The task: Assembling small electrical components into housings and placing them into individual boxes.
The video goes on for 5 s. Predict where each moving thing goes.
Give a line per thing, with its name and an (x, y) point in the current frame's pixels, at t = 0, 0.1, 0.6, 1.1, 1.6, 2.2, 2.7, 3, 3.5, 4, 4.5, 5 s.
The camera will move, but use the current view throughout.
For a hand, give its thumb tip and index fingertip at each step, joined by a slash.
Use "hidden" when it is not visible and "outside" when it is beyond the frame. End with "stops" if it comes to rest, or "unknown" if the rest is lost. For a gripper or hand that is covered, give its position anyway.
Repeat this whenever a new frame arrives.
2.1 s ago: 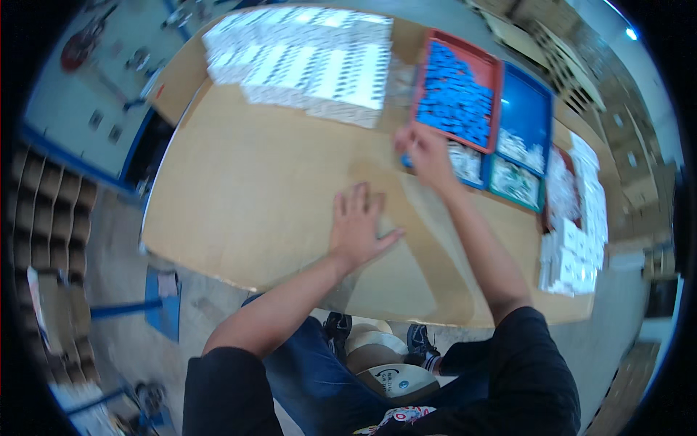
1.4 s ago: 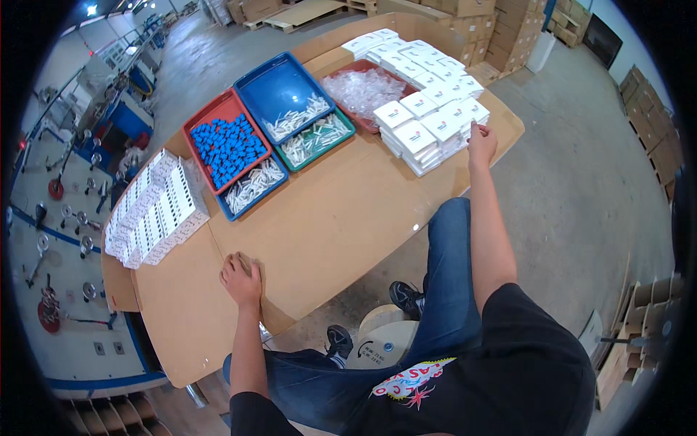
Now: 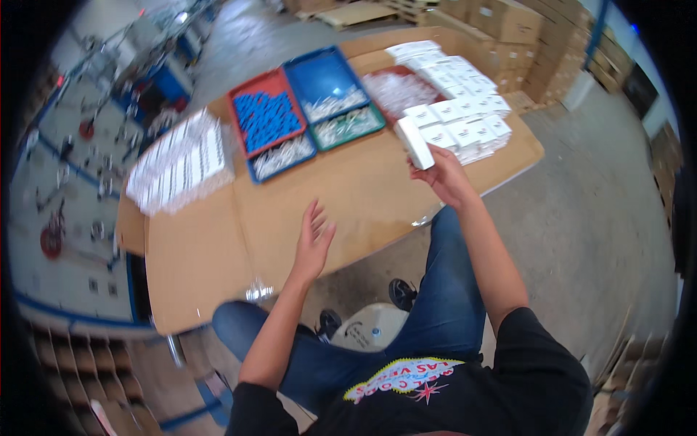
white square switch housing base: (411, 144) (352, 178) (310, 240) (317, 244) (315, 244) (314, 241) (319, 234) (317, 235) (322, 237) (320, 240) (317, 237) (312, 247)
white square cover plate: (419, 142) (359, 175) (316, 236) (323, 242) (320, 244) (320, 238) (325, 231) (322, 234) (325, 234) (324, 237) (321, 236) (321, 245)
left hand: (324, 224)/(312, 203) (318, 216)/(313, 195) (295, 227)/(317, 220) (306, 231)/(330, 225) (307, 235)/(327, 229) (306, 233)/(324, 225) (307, 236)/(320, 218) (305, 237)/(310, 218) (333, 247)/(312, 217) (327, 253)/(312, 223) (316, 244)/(307, 219) (285, 230)/(322, 223)
right hand: (425, 145)/(413, 147) (375, 173)/(365, 180) (326, 240)/(321, 216) (320, 259)/(312, 227) (322, 256)/(314, 229) (323, 237)/(313, 222) (323, 239)/(320, 220) (324, 229)/(317, 216) (327, 227)/(318, 230) (331, 232)/(317, 248) (326, 228)/(313, 240) (325, 261)/(312, 229)

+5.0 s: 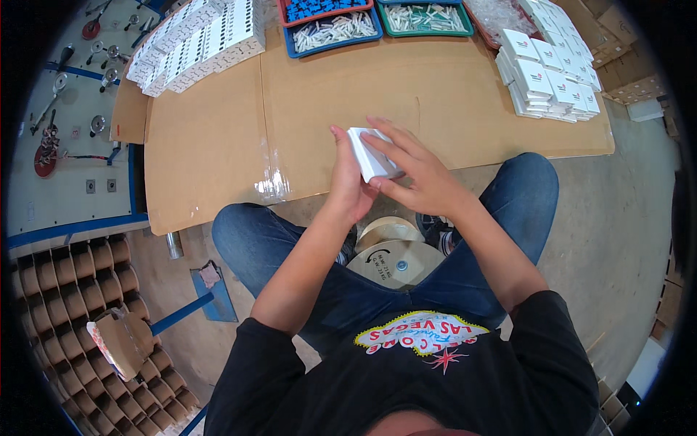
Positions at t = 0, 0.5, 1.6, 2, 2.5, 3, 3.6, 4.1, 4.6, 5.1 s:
white square switch housing base: (363, 155) (366, 159) (372, 155) (368, 143) (365, 142) (377, 143) (385, 143) (388, 135) (383, 142) (381, 149)
white square cover plate: (375, 155) (376, 159) (380, 152) (376, 143) (374, 142) (385, 141) (392, 140) (394, 133) (389, 139) (389, 149)
left hand: (329, 126)/(378, 126) (345, 136)/(385, 132) (348, 133)/(377, 130) (353, 138)/(370, 123) (354, 142)/(371, 126) (382, 157)/(362, 112) (401, 168)/(378, 112) (394, 147)/(382, 114) (389, 147)/(383, 123) (385, 156)/(379, 124)
right hand: (378, 180)/(370, 133) (368, 189)/(366, 138) (383, 147)/(376, 121) (371, 156)/(371, 126) (378, 155)/(374, 127) (402, 122)/(377, 132) (392, 131)/(371, 137) (391, 133)/(373, 138) (394, 137)/(370, 150) (399, 143)/(372, 159)

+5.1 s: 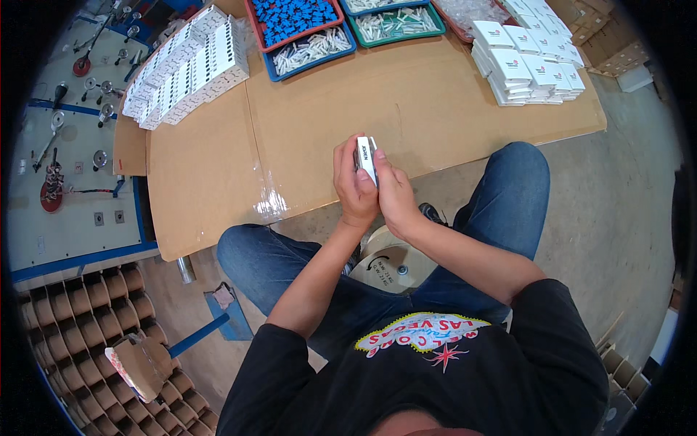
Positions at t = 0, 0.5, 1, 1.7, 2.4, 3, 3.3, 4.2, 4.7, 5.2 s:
white square switch housing base: (364, 160) (343, 155) (354, 165) (351, 164) (344, 147) (354, 139) (358, 140) (349, 143) (349, 148) (336, 138)
white square cover plate: (371, 159) (350, 154) (364, 166) (362, 163) (354, 144) (363, 137) (367, 138) (395, 124) (388, 131) (400, 118)
left hand: (366, 167)/(360, 136) (317, 139)/(338, 122) (329, 142)/(371, 138) (337, 141)/(369, 139) (335, 138)/(361, 140) (367, 142)/(355, 127) (368, 144)/(360, 128) (371, 148)/(327, 125) (368, 164)/(323, 142) (358, 150)/(311, 140)
right hand: (381, 152)/(358, 171) (372, 153)/(362, 147) (356, 194)/(349, 145) (356, 183)/(352, 137) (371, 168)/(361, 134) (372, 166)/(367, 128) (374, 169)/(369, 129) (411, 105)/(408, 103) (394, 142)/(394, 133) (404, 132)/(406, 123)

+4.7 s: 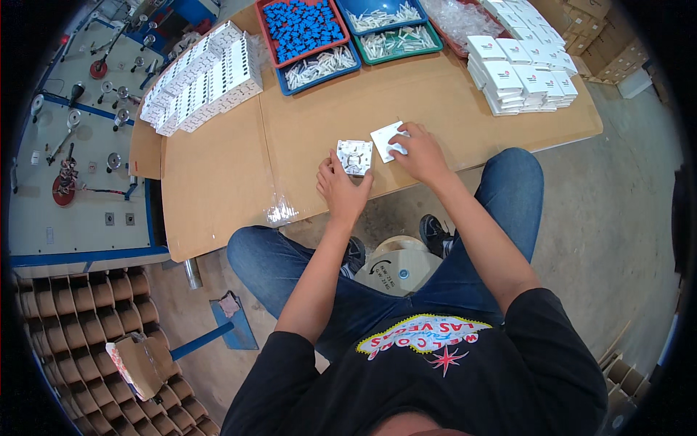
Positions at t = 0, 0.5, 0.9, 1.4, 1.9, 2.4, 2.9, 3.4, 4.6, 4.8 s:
white square switch housing base: (354, 157) (342, 148) stops
white square cover plate: (390, 142) (402, 130) stops
small clear plastic bag: hidden hidden hidden hidden hidden (464, 15) (383, 153) (371, 156) (371, 163) (371, 163)
left hand: (372, 173)/(330, 152) (363, 160)/(319, 149) (369, 164)/(322, 149) (368, 165)/(324, 149) (368, 167)/(327, 151) (368, 166)/(323, 148) (384, 165)/(371, 155) (355, 156)/(362, 162) (363, 156)/(368, 158) (365, 156)/(371, 157)
right hand: (396, 152)/(396, 144) (405, 142)/(407, 135) (451, 72)/(451, 68) (476, 17)/(475, 16) (467, 11)/(465, 11) (465, 13)/(464, 6) (395, 155)/(395, 150) (386, 146)/(385, 145) (375, 164)/(374, 155) (377, 163)/(376, 156)

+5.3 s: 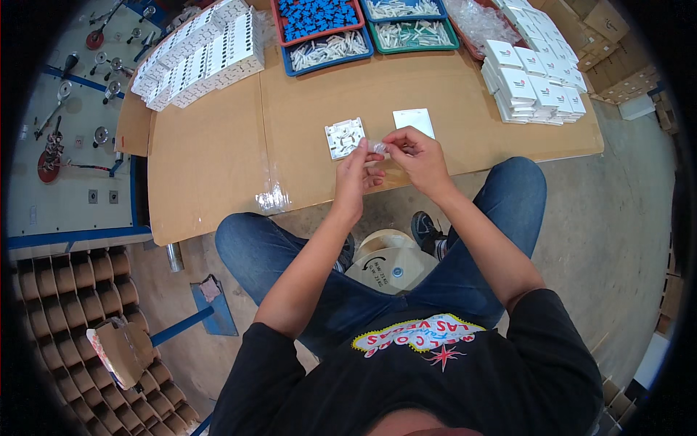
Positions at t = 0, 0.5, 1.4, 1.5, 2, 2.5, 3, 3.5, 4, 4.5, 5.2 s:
small clear plastic bag: (378, 150) (377, 153) (379, 149) (378, 149) (376, 150) (382, 154) (372, 149) (374, 146) (379, 148) (381, 149) (367, 136)
left hand: (372, 147)/(377, 151) (367, 146)/(370, 144) (367, 146)/(364, 142) (368, 146)/(366, 141) (368, 147)/(365, 136) (387, 162)/(378, 149) (377, 151)/(372, 141) (380, 144)/(373, 138) (386, 144)/(378, 139) (387, 148)/(381, 142) (361, 130)/(373, 131)
right hand: (390, 146)/(388, 141) (387, 155)/(385, 148) (392, 148)/(385, 147) (392, 148)/(386, 147) (388, 149)/(390, 150) (392, 148)/(390, 156) (406, 128)/(399, 134) (344, 49)/(351, 52) (341, 49)/(337, 49) (332, 56)/(326, 55) (340, 43)/(340, 42)

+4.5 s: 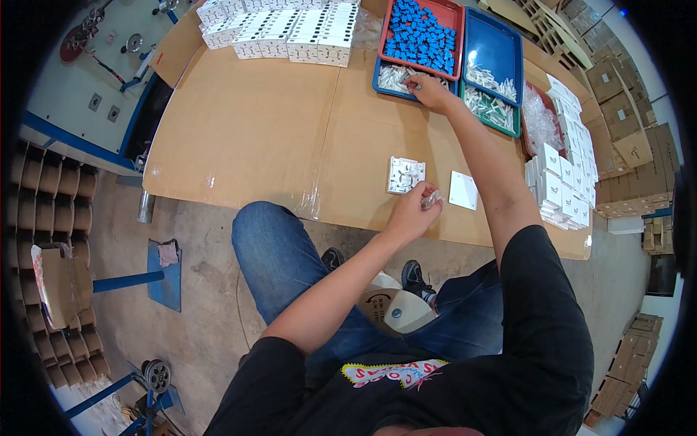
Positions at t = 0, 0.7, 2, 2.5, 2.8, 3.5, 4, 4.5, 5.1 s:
small clear plastic bag: (431, 199) (423, 182) (420, 177) (429, 193) (428, 198) (427, 214) (431, 219) (429, 218) (430, 208)
small metal screw: hidden (422, 79) (433, 143) (437, 181) (430, 193) hidden hidden hidden hidden
white plastic wall plug: hidden hidden hidden hidden hidden hidden hidden (493, 95) (446, 195)
left hand: (439, 201)/(432, 192) (423, 175)/(428, 180) (416, 160)/(429, 165) (429, 176)/(438, 179) (432, 180)/(439, 184) (426, 199)/(434, 209) (430, 202)/(436, 211) (431, 203)/(437, 211) (428, 196)/(437, 205)
right hand: (411, 90)/(404, 85) (421, 81)/(421, 80) (439, 137)/(436, 132) (445, 183)/(439, 178) (438, 189)/(433, 185) (476, 134)/(474, 133) (472, 83)/(477, 85) (493, 93)/(494, 94) (452, 199)/(451, 194)

